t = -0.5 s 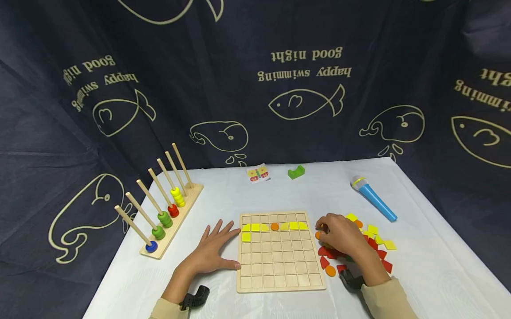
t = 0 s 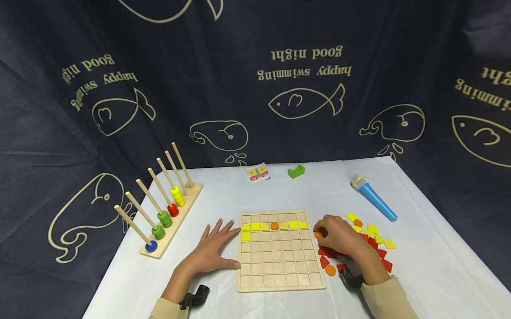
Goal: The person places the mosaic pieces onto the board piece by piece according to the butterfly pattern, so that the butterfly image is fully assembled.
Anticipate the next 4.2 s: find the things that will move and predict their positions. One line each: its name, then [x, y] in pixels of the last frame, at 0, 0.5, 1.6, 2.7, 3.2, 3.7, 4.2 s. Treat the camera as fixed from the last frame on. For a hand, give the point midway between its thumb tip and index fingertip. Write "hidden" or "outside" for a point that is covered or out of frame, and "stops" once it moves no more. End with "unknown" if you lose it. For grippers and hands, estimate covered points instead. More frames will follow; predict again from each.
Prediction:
orange round tile: [319, 234] [300, 232] [259, 234] stops
yellow square tile: [323, 223] [323, 223] [323, 223] hidden [323, 223] [314, 223] [292, 227]
right hand: [316, 238] [299, 236] [257, 238] [294, 223] [321, 225] [312, 225] [291, 230]

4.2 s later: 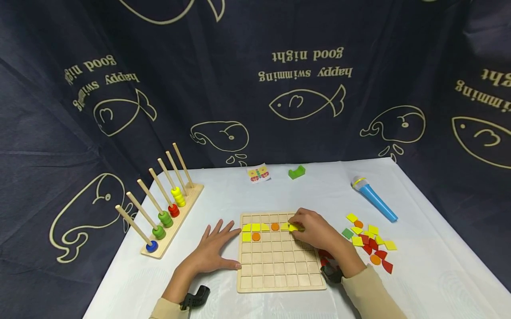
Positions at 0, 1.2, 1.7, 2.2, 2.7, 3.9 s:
yellow square tile: [293, 228] [266, 237] stops
right hand: [291, 230] [268, 236] [297, 231] [334, 230] [356, 226] [357, 233]

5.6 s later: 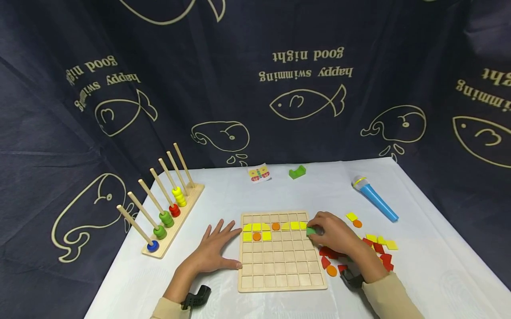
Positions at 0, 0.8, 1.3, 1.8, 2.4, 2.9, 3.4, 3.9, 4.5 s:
green square tile: [311, 231] [283, 234] [275, 237] stops
right hand: [309, 234] [281, 236] [275, 239] [292, 235] [326, 233] [329, 243] [328, 241] stops

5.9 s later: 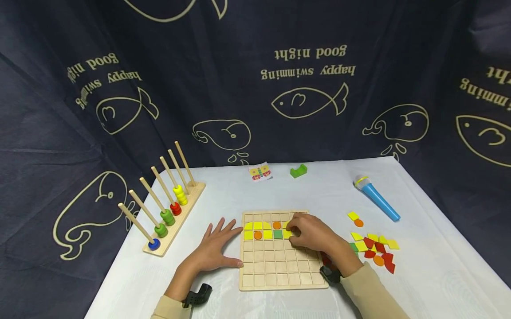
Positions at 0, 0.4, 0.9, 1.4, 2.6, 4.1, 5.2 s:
orange round tile: [359, 222] [359, 222] [359, 222] [359, 222] [332, 230] [297, 234] [298, 234]
right hand: [290, 237] [294, 234] [328, 223] [355, 220] [328, 232] [299, 236] [352, 221]

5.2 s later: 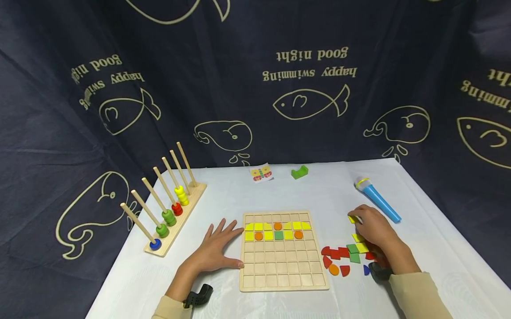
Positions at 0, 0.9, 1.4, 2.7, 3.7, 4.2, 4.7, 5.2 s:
yellow square tile: [352, 219] [335, 223] [316, 228] [308, 234] stops
yellow quarter-circle tile: [357, 237] [357, 237] [357, 237] [357, 237] [357, 237] [353, 237] [341, 237] [334, 237]
right hand: [353, 222] [335, 225] [316, 230] [320, 246] [374, 244] [359, 241] [340, 242] [331, 240]

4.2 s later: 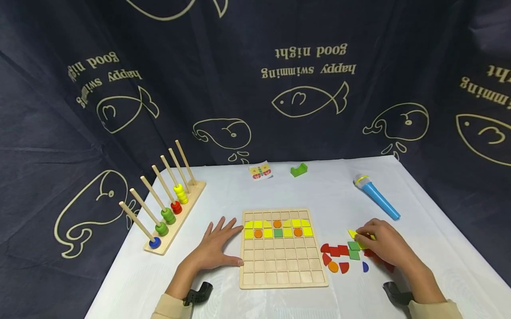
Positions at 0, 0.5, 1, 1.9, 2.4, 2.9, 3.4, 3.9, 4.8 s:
yellow quarter-circle tile: [352, 234] [340, 234] [333, 234] [288, 233] [263, 238] [253, 242] [249, 244] stops
right hand: [358, 238] [339, 239] [330, 238] [290, 237] [264, 241] [253, 244] [250, 245] [253, 243] [280, 239]

